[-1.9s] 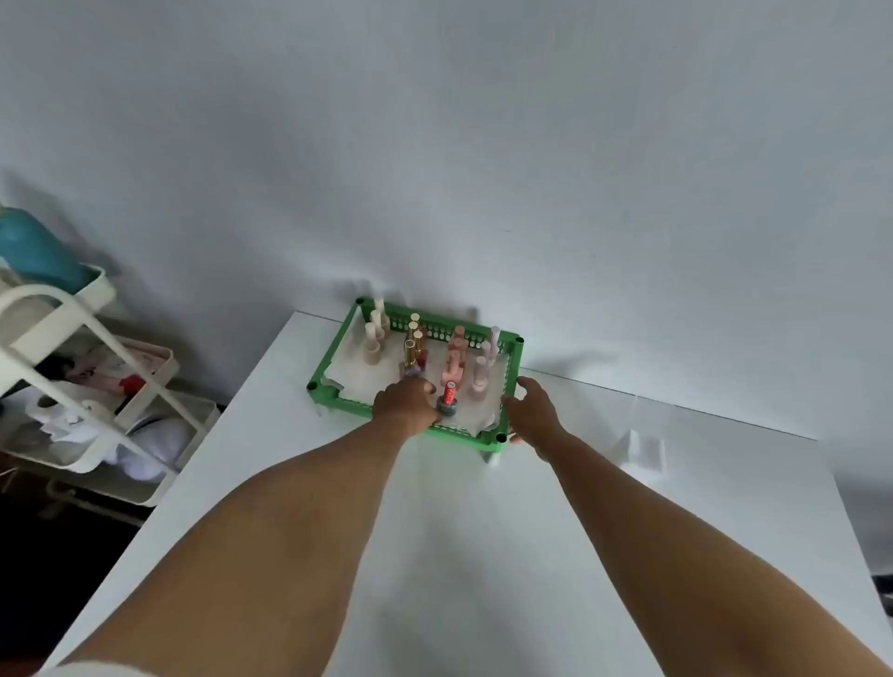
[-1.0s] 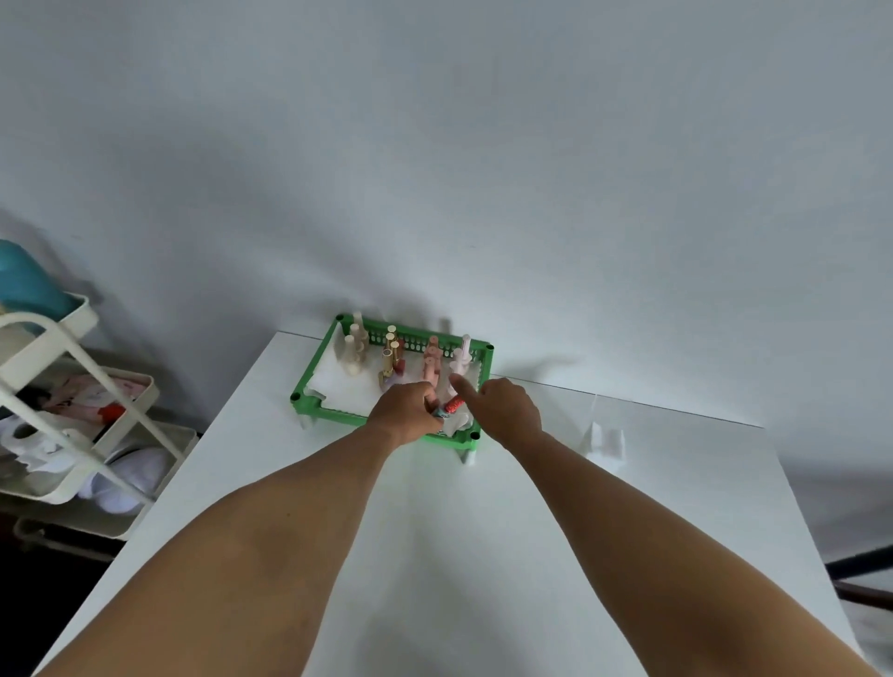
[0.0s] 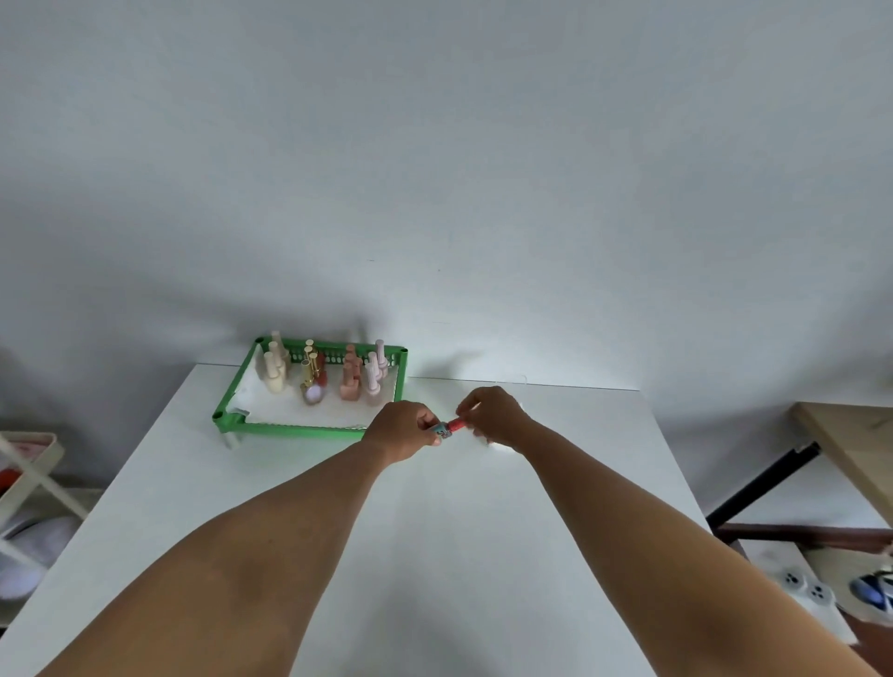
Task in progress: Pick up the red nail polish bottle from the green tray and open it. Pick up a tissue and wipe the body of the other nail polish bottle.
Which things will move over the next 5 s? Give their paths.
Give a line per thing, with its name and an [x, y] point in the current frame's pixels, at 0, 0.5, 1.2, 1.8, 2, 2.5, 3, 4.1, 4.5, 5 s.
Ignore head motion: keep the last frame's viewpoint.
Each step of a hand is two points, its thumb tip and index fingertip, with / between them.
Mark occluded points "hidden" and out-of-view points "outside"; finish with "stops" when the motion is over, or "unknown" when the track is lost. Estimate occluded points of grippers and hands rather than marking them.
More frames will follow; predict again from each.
nail polish bottle with teal label: [440, 430] [446, 432] [434, 416] [422, 401] [421, 399] [430, 398] [453, 401] [464, 392] [465, 382] [471, 379]
red nail polish cap with brush: [456, 424] [462, 426] [472, 412] [460, 443] [451, 450] [449, 456] stops
small white tissue: hidden hidden hidden hidden hidden hidden hidden [506, 385] [475, 372] [480, 367]
left hand: [440, 441]/[438, 431] [444, 443]/[442, 432] [432, 427]/[428, 420] [427, 409]/[419, 403] [425, 406]/[419, 400] [434, 407]/[428, 400] [454, 411]/[450, 403] [464, 402]/[461, 396] [467, 392]/[466, 387] [472, 388]/[476, 383]
right hand: [464, 418]/[462, 419] [470, 423]/[470, 427] [489, 412]/[471, 409] [461, 446]/[465, 451] [454, 450]/[458, 452] [452, 458]/[453, 449] [503, 420]/[505, 418] [521, 382]/[517, 388] [491, 367]/[483, 369] [479, 373]/[478, 375]

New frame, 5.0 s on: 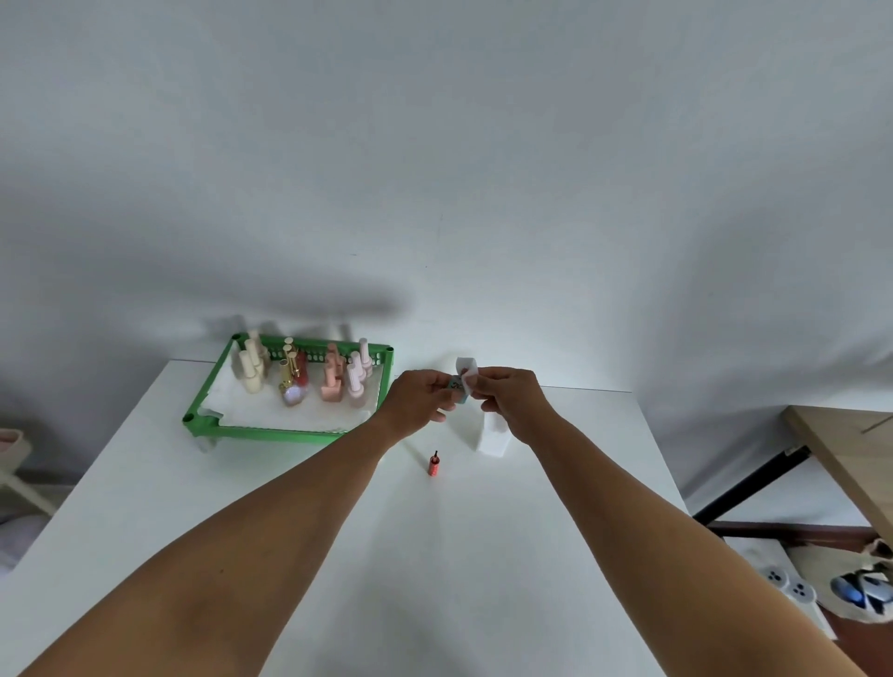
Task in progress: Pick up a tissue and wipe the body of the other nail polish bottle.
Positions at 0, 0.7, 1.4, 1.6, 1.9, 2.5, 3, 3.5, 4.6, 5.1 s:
small white tissue: [467, 373] [464, 383] [489, 388] [481, 378] [457, 383] [455, 387] [477, 383] [484, 365] [473, 376] [483, 343]
right hand: [466, 379]/[465, 381] [469, 380]/[468, 389] [496, 391]/[492, 387] [481, 376]/[488, 385] [467, 381]/[460, 386] [466, 385]/[459, 388] [481, 387]/[477, 383] [487, 368]/[485, 369] [475, 375]/[478, 383] [492, 350]/[483, 350]

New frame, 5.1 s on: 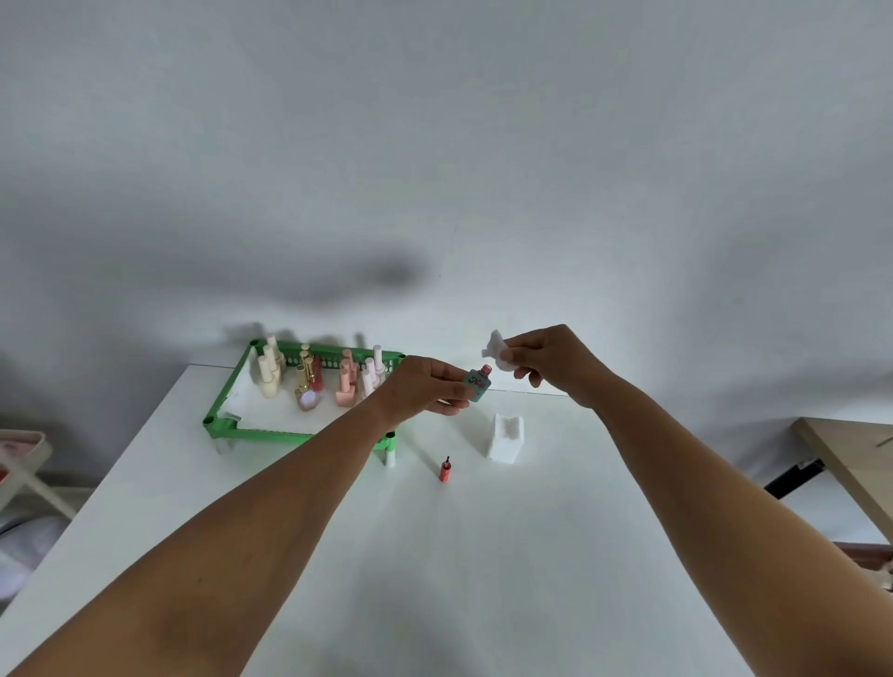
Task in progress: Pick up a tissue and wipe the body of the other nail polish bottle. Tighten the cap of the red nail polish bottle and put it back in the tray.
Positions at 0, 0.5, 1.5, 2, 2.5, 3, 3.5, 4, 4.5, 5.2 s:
nail polish bottle with teal label: [476, 384] [481, 382] [473, 372] [487, 387] [475, 379] [467, 391] [450, 423] [447, 450] [440, 457] [431, 452]
small white tissue: [497, 350] [497, 370] [488, 375] [490, 370] [492, 372] [488, 382] [490, 446] [481, 502] [479, 522] [479, 522]
left hand: [474, 394]/[475, 383] [480, 395]/[479, 385] [473, 385]/[473, 376] [472, 398]/[484, 388] [472, 389]/[475, 381] [462, 401]/[462, 391] [446, 436]/[444, 422] [446, 459]/[446, 447] [442, 464]/[440, 455] [430, 459]/[428, 448]
right hand: [505, 356]/[496, 357] [493, 365]/[505, 379] [491, 376]/[490, 382] [512, 371]/[497, 379] [497, 368]/[492, 378] [484, 389]/[483, 391] [493, 456]/[494, 434] [487, 509]/[485, 497] [504, 526]/[487, 509] [449, 484]/[449, 464]

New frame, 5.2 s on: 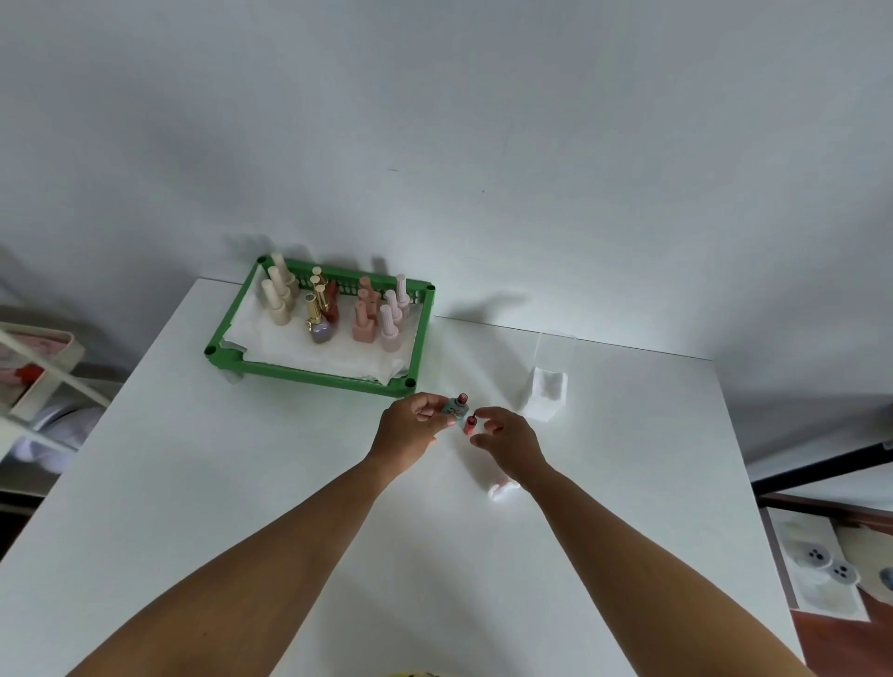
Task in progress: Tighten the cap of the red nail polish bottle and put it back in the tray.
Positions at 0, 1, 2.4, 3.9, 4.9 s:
nail polish bottle with teal label: [455, 409] [445, 399] [459, 400] [470, 396] [430, 410]
red nail polish cap with brush: [470, 426] [486, 395] [480, 406] [486, 404] [431, 422]
left hand: [454, 417]/[452, 404] [445, 412]/[443, 396] [458, 410]/[457, 392] [464, 407]/[462, 392] [437, 427]/[425, 410]
right hand: [474, 442]/[475, 417] [499, 390]/[493, 386] [481, 359]/[501, 396] [505, 375]/[497, 388] [443, 389]/[445, 384]

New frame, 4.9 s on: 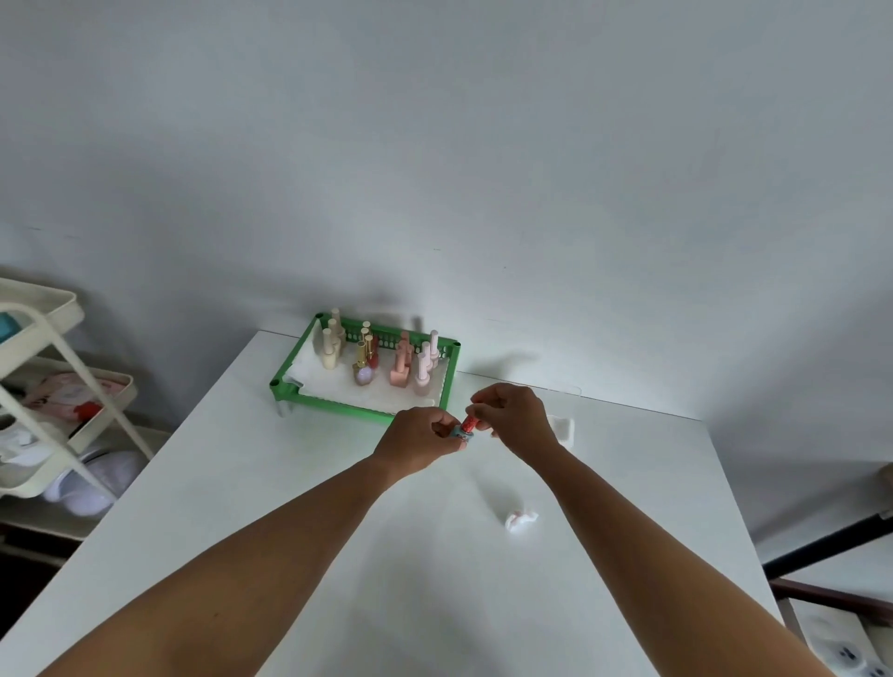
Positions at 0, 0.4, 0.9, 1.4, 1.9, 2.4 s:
nail polish bottle with teal label: [460, 433] [409, 417] [383, 396] [390, 391] stops
red nail polish cap with brush: [470, 422] [417, 400] [383, 382] [389, 381] [396, 387] [397, 383]
left hand: [466, 445]/[456, 434] [415, 429]/[413, 420] [385, 405]/[381, 395] [390, 397]/[390, 385] [396, 399]/[394, 390] [397, 400]/[396, 387]
right hand: [473, 412]/[474, 409] [457, 393]/[449, 403] [450, 400]/[447, 392] [450, 396]/[442, 377] stops

